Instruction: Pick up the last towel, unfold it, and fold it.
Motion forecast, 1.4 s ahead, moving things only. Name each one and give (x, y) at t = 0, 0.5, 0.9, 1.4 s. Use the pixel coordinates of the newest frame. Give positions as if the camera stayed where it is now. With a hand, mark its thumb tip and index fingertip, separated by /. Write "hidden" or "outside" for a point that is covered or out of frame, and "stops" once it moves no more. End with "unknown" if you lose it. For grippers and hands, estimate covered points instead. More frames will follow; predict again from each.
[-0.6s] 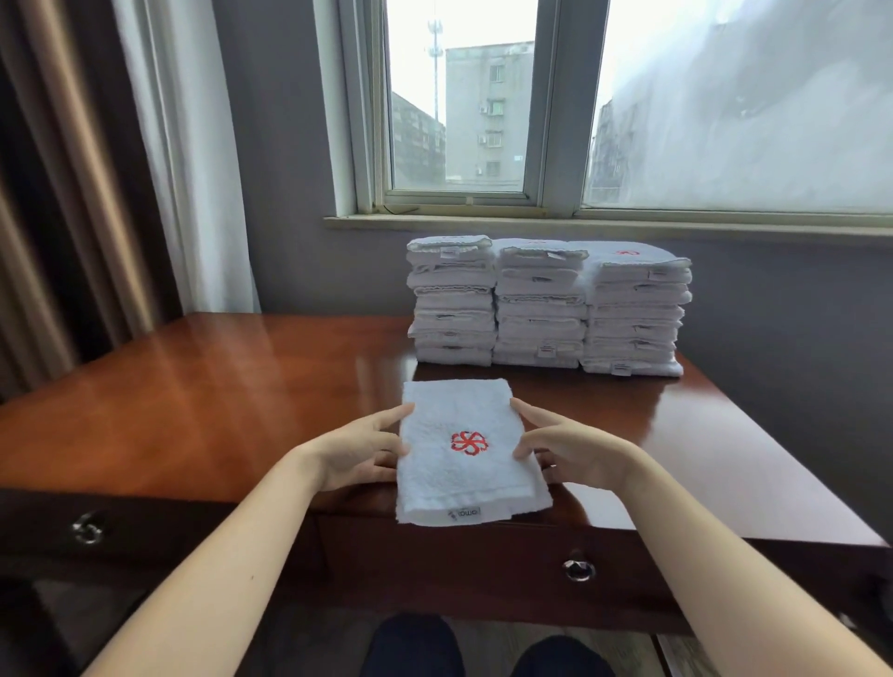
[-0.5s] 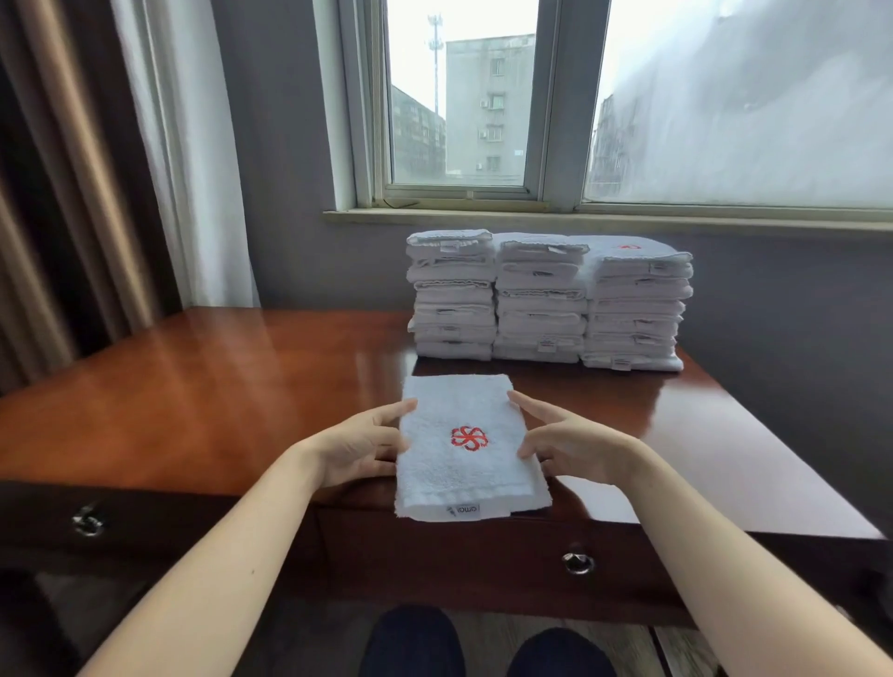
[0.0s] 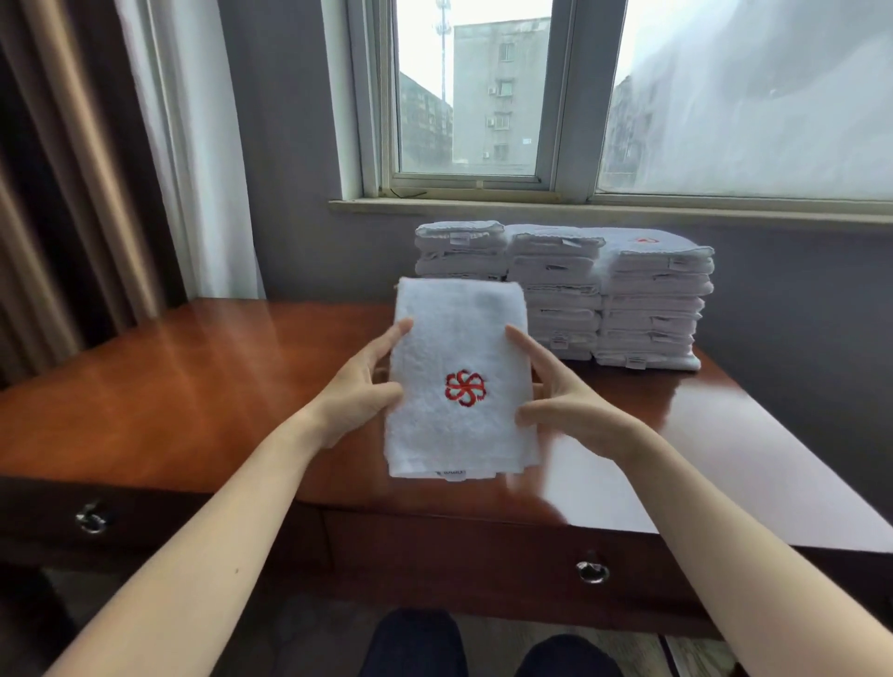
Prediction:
folded white towel with red flower logo: (460, 378) (463, 231) (461, 98) (459, 157)
left hand: (395, 398)/(415, 322) (413, 245)/(426, 184) (409, 106)/(421, 66) (416, 163)/(424, 140)
right hand: (520, 424)/(505, 334) (514, 275)/(501, 203) (503, 110)/(497, 68) (492, 153)/(488, 138)

